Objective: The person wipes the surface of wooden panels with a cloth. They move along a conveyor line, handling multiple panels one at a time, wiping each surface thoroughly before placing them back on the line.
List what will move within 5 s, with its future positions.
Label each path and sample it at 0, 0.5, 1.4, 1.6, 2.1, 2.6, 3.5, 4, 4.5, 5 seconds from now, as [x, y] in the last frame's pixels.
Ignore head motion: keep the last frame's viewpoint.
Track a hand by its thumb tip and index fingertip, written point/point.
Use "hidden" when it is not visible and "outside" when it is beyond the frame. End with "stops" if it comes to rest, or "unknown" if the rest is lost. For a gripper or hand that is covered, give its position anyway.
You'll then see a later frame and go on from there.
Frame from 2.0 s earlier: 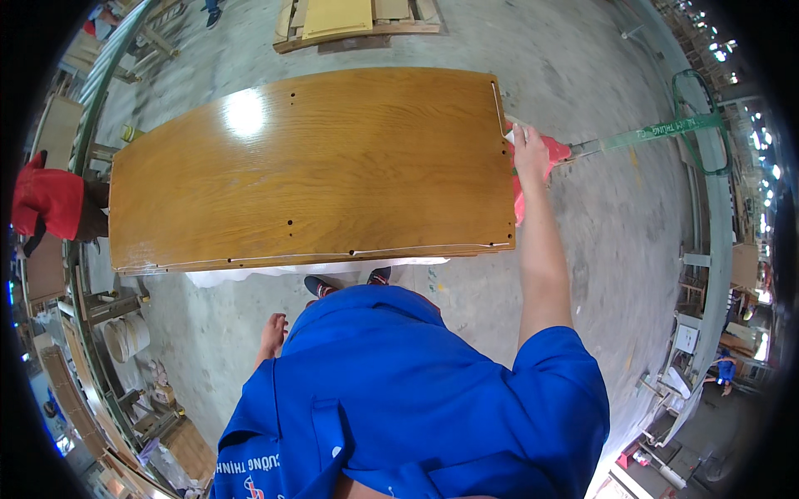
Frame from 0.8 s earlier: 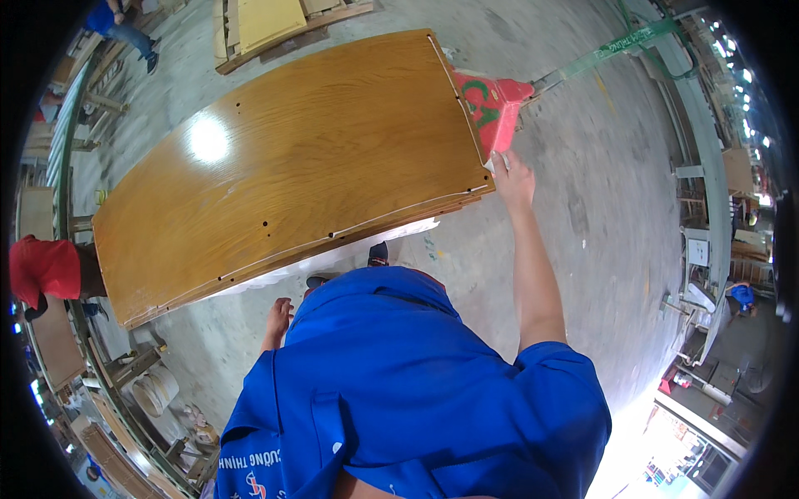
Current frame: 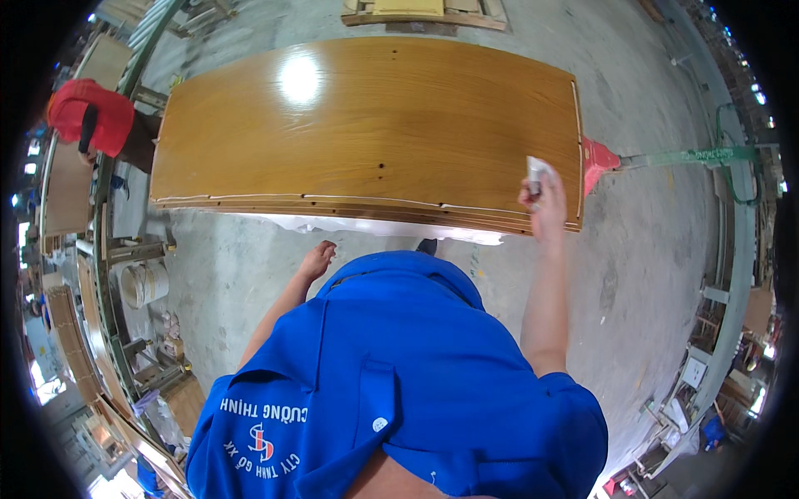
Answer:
small white glue pouch: [537, 173] [425, 95] [414, 49] [411, 59] [407, 112] [406, 158] [353, 143] [203, 201] [142, 287] [132, 375]
left hand: [334, 246]/[335, 245] [279, 329]/[280, 331] [294, 327]/[299, 325] [294, 326]/[299, 326] [293, 324]/[298, 323] [288, 318]/[294, 318] [281, 333]/[285, 333] [258, 335]/[263, 333] [233, 356]/[239, 355] [206, 394]/[211, 392]
right hand: [546, 173]/[539, 164] [427, 84]/[428, 88] [410, 35]/[422, 41] [408, 45]/[419, 52] [403, 99]/[415, 104] [400, 147]/[414, 151] [353, 134]/[340, 124] [202, 185]/[196, 203] [137, 281]/[143, 294] [128, 370]/[133, 379]

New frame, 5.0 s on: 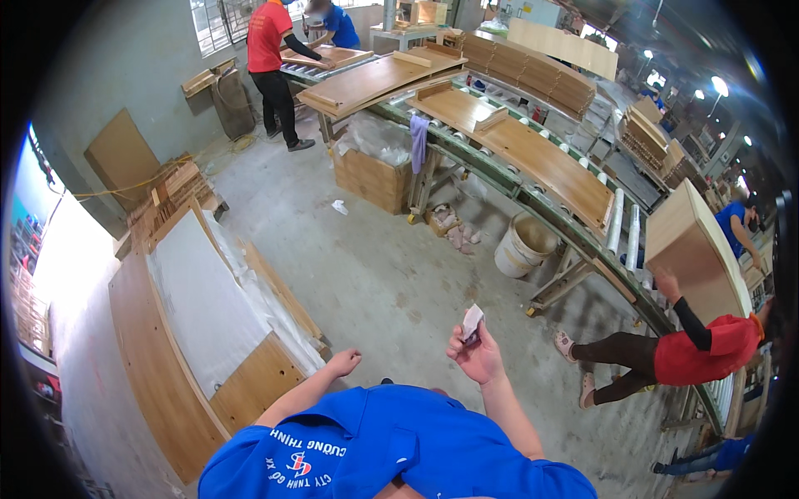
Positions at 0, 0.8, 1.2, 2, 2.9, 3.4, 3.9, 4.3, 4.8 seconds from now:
small white glue pouch: [472, 322] [456, 170] [417, 135] [444, 141] [444, 152] [458, 162] [496, 188] [526, 218] [558, 259]
stacked pair of wooden panels with battens: [381, 77] [381, 77] [381, 77] [383, 75] [407, 92] [421, 104] [460, 115] [498, 130] [529, 151]
left hand: [363, 356]/[362, 354] [339, 254]/[336, 261] [323, 191]/[323, 202] [336, 103]/[340, 114] [355, 109]/[345, 112] [373, 120]/[367, 136] [443, 143]/[437, 166] [499, 167]/[491, 192] [542, 189]/[538, 210]
right hand: [483, 321]/[466, 314] [465, 166]/[448, 163] [425, 130]/[411, 129] [455, 142]/[441, 134] [455, 151]/[442, 147] [471, 162]/[456, 158] [510, 190]/[497, 182] [541, 223]/[529, 212] [574, 266]/[570, 256]

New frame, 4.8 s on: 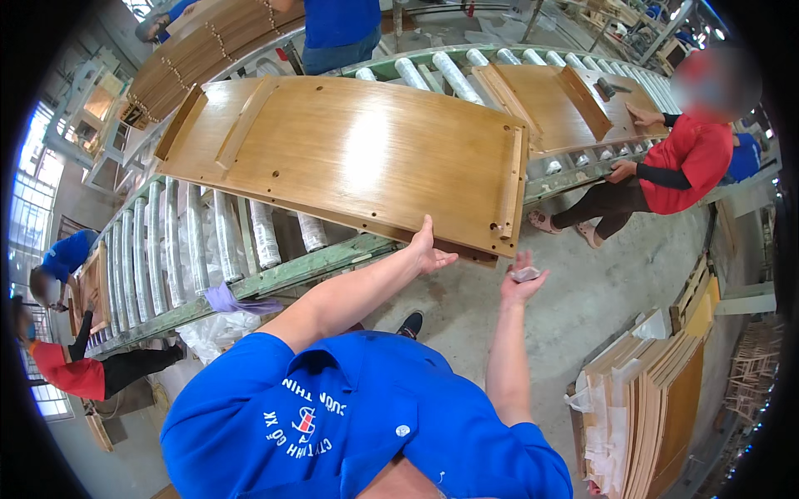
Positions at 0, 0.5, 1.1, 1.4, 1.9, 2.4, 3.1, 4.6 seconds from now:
small white glue pouch: [526, 274] [549, 261] [536, 279] [541, 272] [546, 244] [559, 207] [546, 176] [497, 170]
stacked pair of wooden panels with battens: [343, 152] [351, 144] [331, 145] [347, 163] [327, 183] [309, 207] [319, 171] [319, 171]
left hand: [429, 212]/[446, 233] [288, 195]/[287, 194] [194, 161]/[184, 155] [190, 158]/[182, 156] [185, 187]/[177, 185] [168, 271]/[161, 273] [228, 300]/[224, 301] [224, 312]/[218, 308]
right hand: [552, 272]/[531, 251] [569, 245]/[542, 238] [567, 289]/[552, 265] [555, 277]/[557, 266] [558, 239]/[559, 232] [566, 206]/[564, 200] [567, 186]/[552, 164] [505, 165]/[490, 158]

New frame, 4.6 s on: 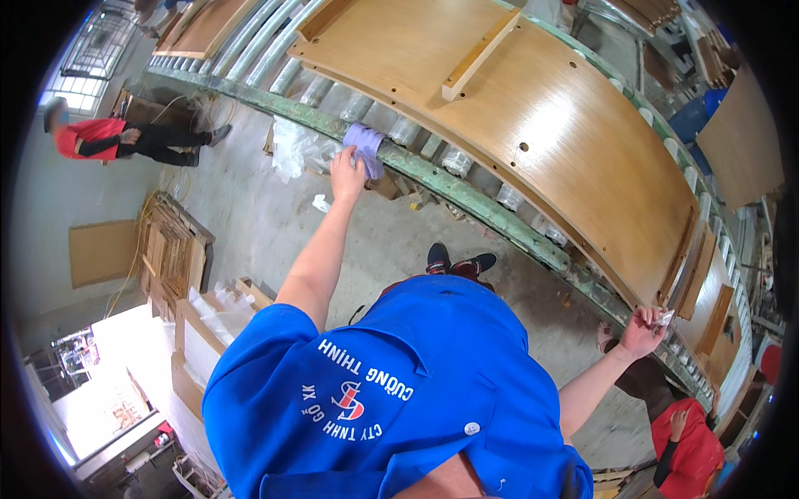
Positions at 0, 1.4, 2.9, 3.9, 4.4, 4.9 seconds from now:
small white glue pouch: [662, 319] [690, 262] [677, 262] [698, 253] [698, 214] [699, 213]
left hand: [360, 155]/[356, 146] [471, 269]/[462, 272] [609, 236]/[617, 225] [621, 232]/[629, 217] stops
right hand: [668, 323]/[667, 308] [695, 262]/[691, 261] [677, 261]/[673, 267] [700, 253]/[698, 249] [702, 210]/[699, 213] [702, 209]/[700, 214]

